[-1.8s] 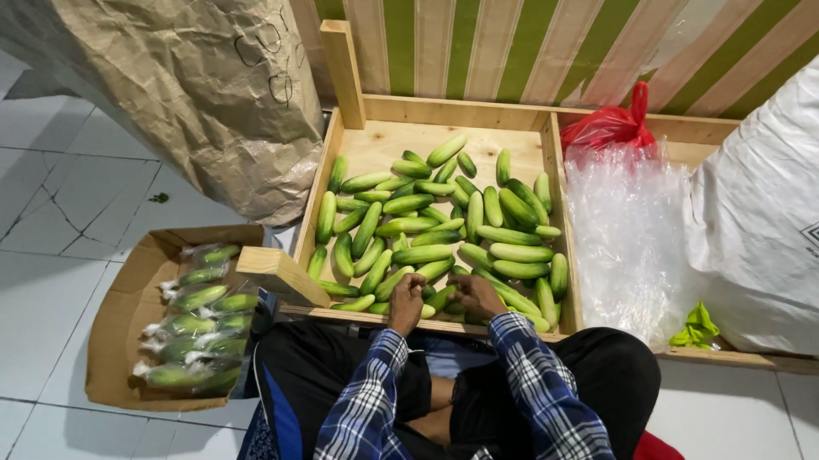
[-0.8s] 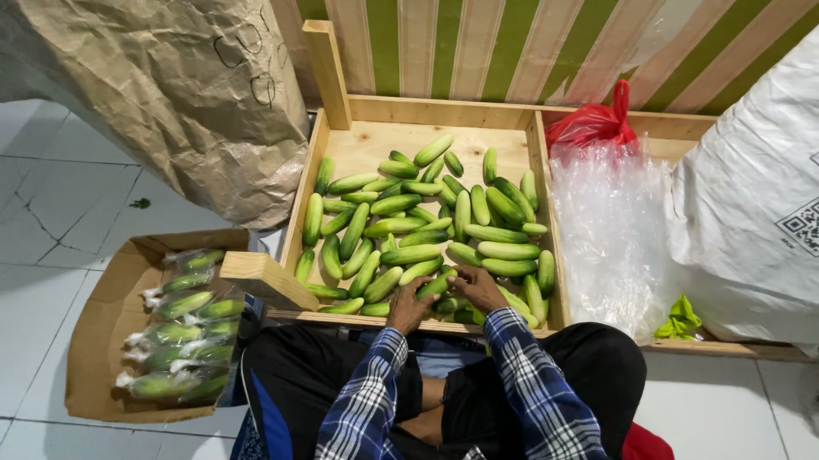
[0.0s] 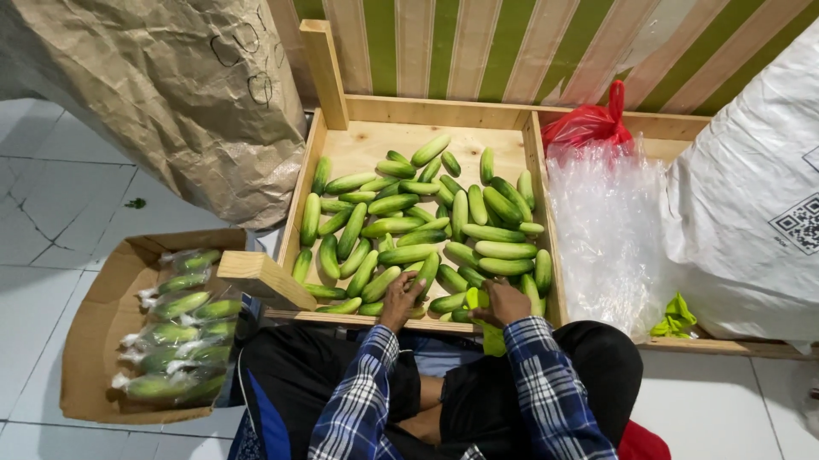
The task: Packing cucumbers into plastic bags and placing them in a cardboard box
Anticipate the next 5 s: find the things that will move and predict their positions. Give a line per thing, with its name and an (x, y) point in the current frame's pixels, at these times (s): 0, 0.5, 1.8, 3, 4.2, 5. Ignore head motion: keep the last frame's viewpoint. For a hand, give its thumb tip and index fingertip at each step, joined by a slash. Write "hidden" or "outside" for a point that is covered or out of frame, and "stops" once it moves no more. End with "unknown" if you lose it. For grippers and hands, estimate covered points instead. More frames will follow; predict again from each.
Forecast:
green cucumber: (426, 273) (417, 274) (445, 304) (448, 299) (435, 284) (437, 304)
yellow-green cloth: (488, 321) (484, 315) (461, 278) (458, 252) (424, 312) (444, 287)
left hand: (428, 281)/(424, 273) (410, 271)/(417, 272) (435, 280)/(440, 260) (440, 275)/(447, 253) (417, 283)/(455, 266) (435, 277)/(442, 250)
right hand: (468, 313)/(481, 285) (478, 300)/(485, 291) (478, 298)/(470, 256) (481, 273)/(458, 233) (440, 331)/(432, 293) (449, 302)/(456, 268)

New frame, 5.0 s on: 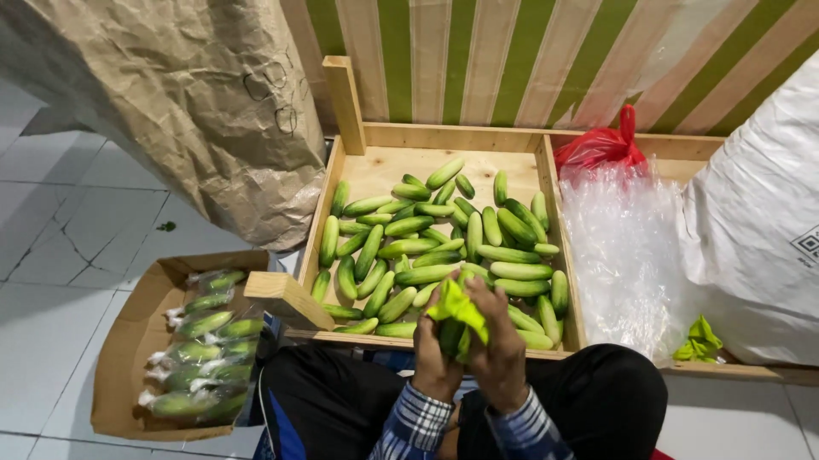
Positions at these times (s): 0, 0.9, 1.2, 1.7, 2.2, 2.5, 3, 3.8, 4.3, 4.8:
green cucumber: (453, 325) (453, 330) (461, 315) (455, 306) (441, 301) (449, 295) (447, 312) (450, 299) (450, 308) (452, 315)
yellow-green cloth: (459, 308) (452, 316) (460, 274) (447, 329) (442, 313) (444, 325) (452, 300) (447, 305) (447, 292) (457, 287)
left hand: (450, 298)/(457, 272) (444, 300)/(458, 284) (444, 292)/(454, 279) (441, 297)/(455, 285) (419, 278)/(440, 266) (460, 309)/(437, 276) (435, 282)/(447, 265) (439, 286)/(463, 265) (439, 282)/(445, 263) (449, 287)/(461, 268)
right hand: (464, 323)/(471, 289) (464, 328)/(463, 295) (485, 294)/(473, 255) (457, 342)/(448, 305) (460, 323)/(451, 292) (452, 334)/(449, 308) (469, 326)/(462, 292) (462, 328)/(459, 296) (470, 313)/(463, 276) (480, 311)/(470, 274)

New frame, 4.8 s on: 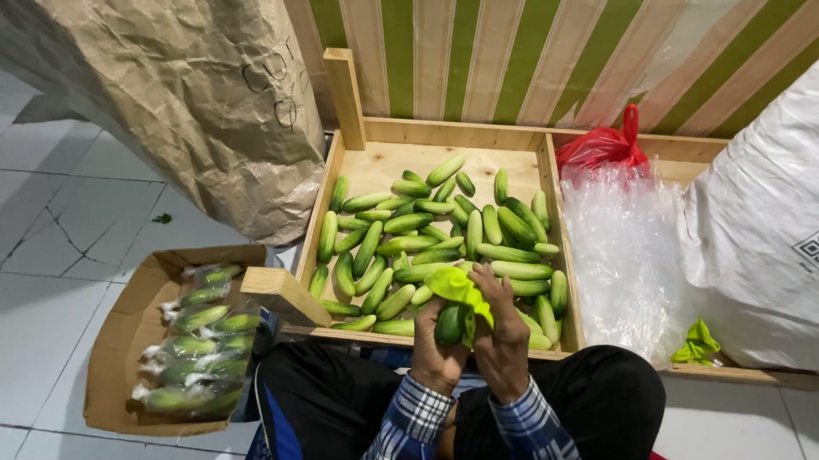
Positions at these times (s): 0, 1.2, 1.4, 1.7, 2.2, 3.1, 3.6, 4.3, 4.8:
green cucumber: (452, 316) (447, 318) (439, 315) (437, 313) (441, 307) (443, 300) stops
yellow-green cloth: (461, 291) (504, 271) (498, 293) (495, 299) (499, 315) stops
left hand: (449, 287)/(462, 268) (452, 301)/(468, 295) (441, 299)/(449, 289) (436, 292)/(447, 286) (441, 302)/(446, 281) (443, 297)/(445, 283) stops
right hand: (480, 312)/(471, 275) (511, 270)/(510, 262) (494, 288)/(500, 274) (499, 317)/(496, 287) (509, 303)/(511, 299) (588, 276)/(590, 273) (602, 271)/(597, 269) (610, 296)/(608, 295) (614, 269)/(625, 257)

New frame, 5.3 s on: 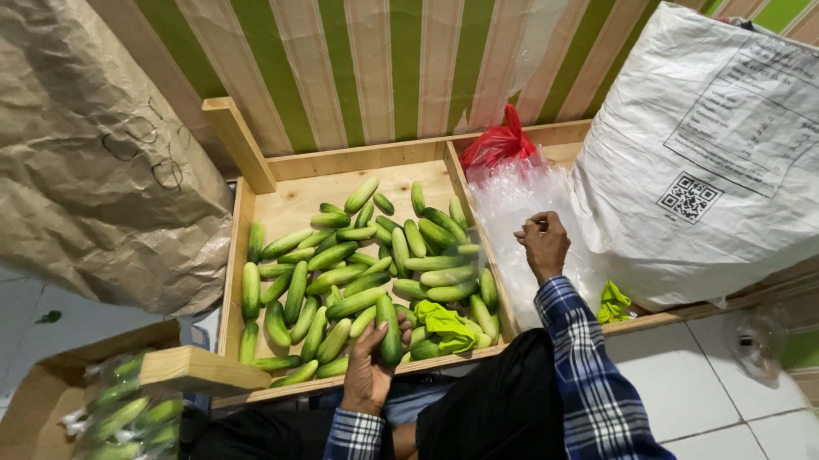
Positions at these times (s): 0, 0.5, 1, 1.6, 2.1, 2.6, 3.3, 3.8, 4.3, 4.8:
green cucumber: (389, 330) (389, 322) (382, 316) (390, 325) (401, 324) (414, 324) (397, 293) (406, 300) (413, 303) (418, 303)
small clear plastic bag: (493, 252) (408, 264) (369, 297) (349, 304) (348, 295) (352, 285) (359, 306) (358, 284) (368, 293) (357, 290)
left hand: (386, 324)/(395, 312) (387, 319)/(387, 296) (394, 319)/(372, 299) (371, 307)/(367, 296) (376, 303)/(365, 296) (374, 301)/(344, 291) (368, 308)/(364, 288) (366, 301)/(341, 272) (360, 299)/(351, 280) (349, 294)/(355, 282)
right hand: (530, 221)/(530, 222) (433, 276)/(417, 268) (372, 311)/(378, 299) (382, 303)/(382, 298) (389, 292)/(383, 305) (411, 281)/(390, 297) (384, 310)/(385, 282) (379, 296)/(389, 275) (385, 291)/(396, 276) (417, 270)/(402, 280)

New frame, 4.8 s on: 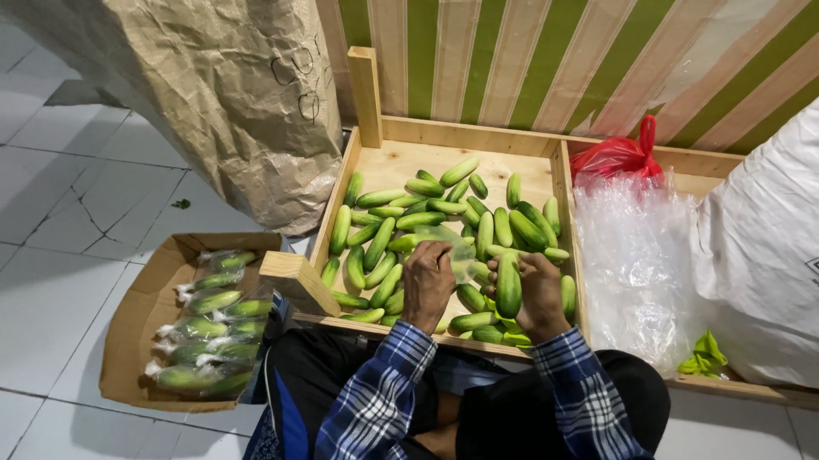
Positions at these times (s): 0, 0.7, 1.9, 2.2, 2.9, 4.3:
green cucumber: (508, 284) (497, 261) (488, 268) (492, 266) (477, 279) (474, 285)
small clear plastic bag: (453, 253) (468, 255) (437, 260) (431, 259) (477, 274) (483, 272)
left hand: (444, 254)/(452, 246) (459, 250)/(464, 244) (480, 252)/(484, 246) (485, 253)/(486, 246) (480, 246)/(475, 242) (497, 277)/(488, 262)
right hand: (517, 252)/(498, 257) (497, 274)/(495, 225) (485, 284)/(492, 259) (483, 283)/(493, 255) (496, 277)/(497, 267) (505, 244)/(503, 223)

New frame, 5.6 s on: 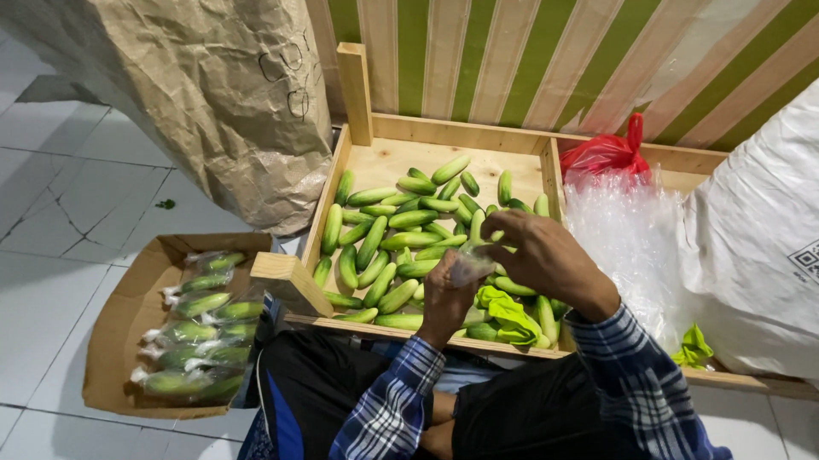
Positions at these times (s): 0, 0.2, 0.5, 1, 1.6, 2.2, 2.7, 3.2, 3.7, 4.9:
green cucumber: hidden hidden hidden hidden hidden (463, 312) (466, 295) (471, 305) (476, 316) (464, 283)
small clear plastic bag: (468, 271) (465, 272) (460, 269) (456, 273) (459, 275) (465, 290) (466, 280) (472, 284) (475, 303) (464, 281)
left hand: (485, 272)/(470, 274) (473, 272)/(462, 275) (472, 272)/(457, 274) (467, 276)/(460, 275) (476, 268)/(463, 273) (485, 280)/(485, 291) (463, 253)/(480, 270) (482, 257)/(485, 274) (475, 255)/(487, 264) (449, 249)/(452, 250)
right hand: (487, 251)/(482, 243) (473, 269)/(474, 267) (469, 268)/(471, 259) (464, 270)/(454, 270) (465, 268)/(467, 261) (468, 280)/(463, 263) (466, 253)/(464, 246) (471, 264)/(468, 218) (481, 250)/(480, 242) (472, 254)/(471, 243)

